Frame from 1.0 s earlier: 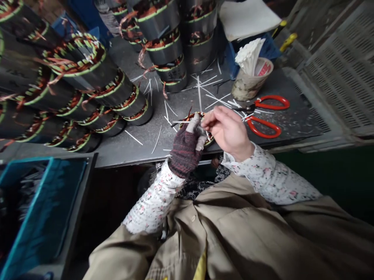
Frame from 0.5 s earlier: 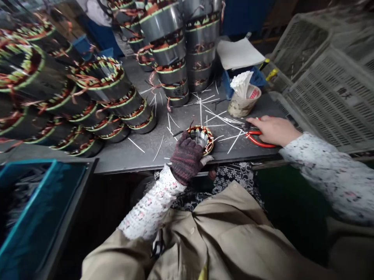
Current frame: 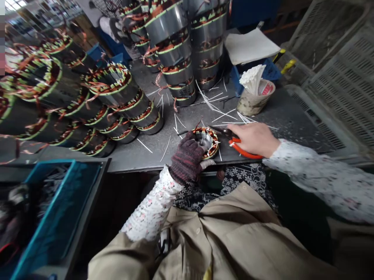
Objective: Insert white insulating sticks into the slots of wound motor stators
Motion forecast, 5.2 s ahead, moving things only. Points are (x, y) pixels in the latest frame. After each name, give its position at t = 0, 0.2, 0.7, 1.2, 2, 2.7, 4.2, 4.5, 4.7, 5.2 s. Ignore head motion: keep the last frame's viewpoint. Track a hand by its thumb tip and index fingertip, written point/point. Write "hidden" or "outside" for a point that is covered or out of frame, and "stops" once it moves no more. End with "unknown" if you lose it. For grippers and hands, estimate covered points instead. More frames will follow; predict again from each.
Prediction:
wound motor stator: (204, 143) (201, 143) (195, 146) (108, 111) (87, 53) (70, 39) (80, 88) (35, 107) (33, 111) (23, 111)
red-handled scissors: (240, 143) (245, 145) (246, 153) (241, 130) stops
stack of wound stators: (131, 101) (131, 101) (131, 101) (131, 101) (131, 101) (131, 101) (124, 123) (90, 134) (88, 136) (82, 138)
left hand: (213, 161)/(207, 148) (213, 161)/(208, 148) (217, 164)/(209, 144) (148, 107)/(160, 111) (124, 68)/(112, 67) (113, 65)/(101, 59) unknown
right hand: (230, 140)/(226, 130) (239, 147)/(233, 137) (235, 148)/(230, 140) (203, 141)/(198, 130) (159, 129)/(158, 110) (147, 105)/(148, 89) (141, 126)/(145, 117) (115, 140)/(126, 127) (109, 141)/(119, 127) (179, 130)/(179, 122)

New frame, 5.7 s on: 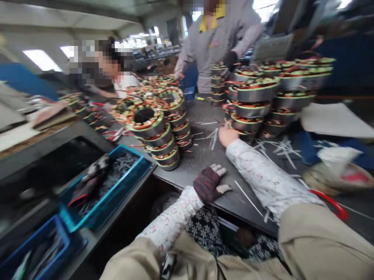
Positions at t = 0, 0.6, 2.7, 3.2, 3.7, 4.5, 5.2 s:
stack of wound stators: (245, 117) (252, 128) (271, 146) stops
wound motor stator: (252, 88) (263, 95) (245, 187) (244, 187) (247, 191) stops
wound motor stator: (248, 107) (257, 116) (279, 124) stops
white insulating stick: hidden hidden hidden (339, 175) (322, 223) (267, 210) (282, 214)
left hand: (232, 190)/(227, 171) (230, 186)/(225, 172) (212, 170)/(223, 166) (256, 206)/(257, 198) (262, 211)/(259, 206) (260, 204)/(260, 200) (260, 207)/(261, 196)
right hand: (223, 133)/(223, 131) (246, 142)/(256, 151) (338, 186)/(335, 187) (336, 180)/(335, 178) (329, 224)/(323, 220) (268, 211)/(264, 215) (291, 221)/(288, 232)

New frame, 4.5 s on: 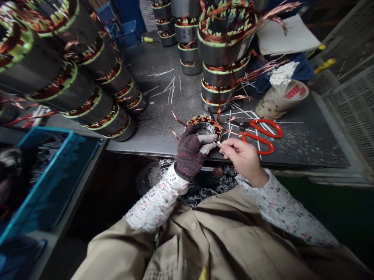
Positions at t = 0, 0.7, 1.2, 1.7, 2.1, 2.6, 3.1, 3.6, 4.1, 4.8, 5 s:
wound motor stator: (203, 132) (203, 132) (209, 134) (212, 134) (216, 136) (211, 135) (212, 135) (210, 136) (211, 136) (213, 136) (214, 137)
white insulating stick: (220, 145) (229, 141) (223, 127) hidden hidden hidden hidden hidden hidden hidden hidden
white insulating stick: hidden hidden hidden hidden (285, 89) (250, 129) (227, 151) (222, 148) (231, 150) (236, 146) (225, 133)
left hand: (213, 141)/(214, 138) (214, 145)/(214, 133) (226, 151)/(220, 128) (204, 144)/(205, 145) (208, 153)/(213, 151) (221, 152)/(219, 146) (223, 149)/(222, 125) (221, 147)/(224, 142) (221, 148)/(226, 143) (224, 149)/(220, 151) (228, 155)/(228, 149)
right hand: (221, 145)/(219, 150) (235, 145)/(235, 156) (246, 108)/(236, 128) (212, 151)/(212, 152) (278, 94)/(282, 96) (257, 139)/(251, 140) (237, 160)/(232, 163) (224, 147)/(227, 156) (247, 151)/(249, 166) (256, 134)/(254, 151) (239, 110)/(228, 125)

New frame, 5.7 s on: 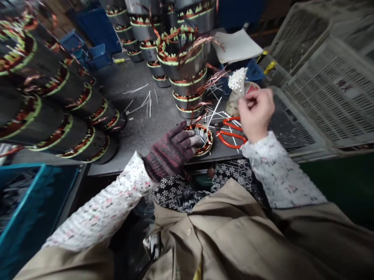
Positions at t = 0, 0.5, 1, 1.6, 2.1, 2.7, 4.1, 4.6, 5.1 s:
wound motor stator: (198, 141) (190, 141) (191, 141) (191, 141) (190, 142) (189, 141) (189, 141) (192, 141) (193, 141)
white insulating stick: (243, 90) (219, 139) (215, 162) (214, 162) (212, 159) (204, 153) (213, 143) (223, 146) hidden
left hand: (193, 153)/(199, 151) (201, 154)/(197, 150) (202, 155)/(199, 147) (201, 154)/(200, 137) (202, 155)/(199, 136) (198, 151)/(203, 148) (191, 158)/(195, 151) (193, 152)/(195, 146) (204, 155)/(199, 145)
right hand: (237, 103)/(239, 102) (225, 148)/(222, 151) (228, 182)/(214, 179) (232, 183)/(218, 182) (223, 171)/(210, 171) (210, 154)/(208, 161) (219, 144)/(210, 149) (230, 136)/(226, 146) (230, 137)/(227, 128)

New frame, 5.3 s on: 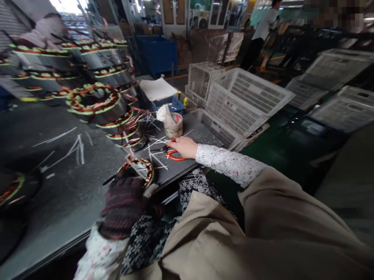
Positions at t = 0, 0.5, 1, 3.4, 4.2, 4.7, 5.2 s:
red-handled scissors: (173, 151) (174, 163) (178, 166) (183, 147) stops
wound motor stator: (136, 176) (131, 183) (128, 184) (85, 181) (57, 182) stops
wound motor stator: (96, 103) (96, 103) (96, 103) (96, 103) (96, 103) (138, 174) (138, 172)
white insulating stick: hidden hidden hidden (176, 116) (171, 134) (159, 179) (154, 180)
left hand: (154, 183)/(145, 186) (149, 197)/(143, 188) (150, 196)/(142, 186) (100, 188)/(93, 181) (163, 208)/(163, 199) (152, 180)/(150, 176) (153, 181)/(138, 164)
right hand: (181, 148)/(170, 143) (163, 165)/(159, 155) (172, 167)/(164, 161) (174, 120)/(172, 120) (174, 134)/(177, 134) (173, 191)/(172, 197) (162, 182)/(162, 188)

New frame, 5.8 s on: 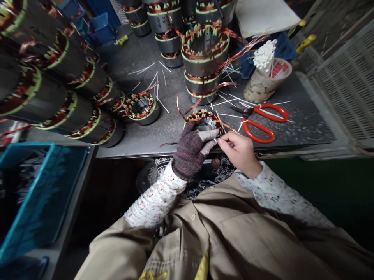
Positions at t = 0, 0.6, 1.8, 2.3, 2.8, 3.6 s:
left hand: (214, 140)/(219, 135) (214, 141)/(220, 137) (201, 147)/(206, 137) (208, 143)/(204, 135) (205, 146)/(206, 135) (215, 190)/(228, 183)
right hand: (220, 141)/(222, 149) (216, 141)/(223, 150) (208, 145)/(211, 145) (209, 145)/(213, 145) (211, 145)/(215, 144) (212, 143)/(212, 140)

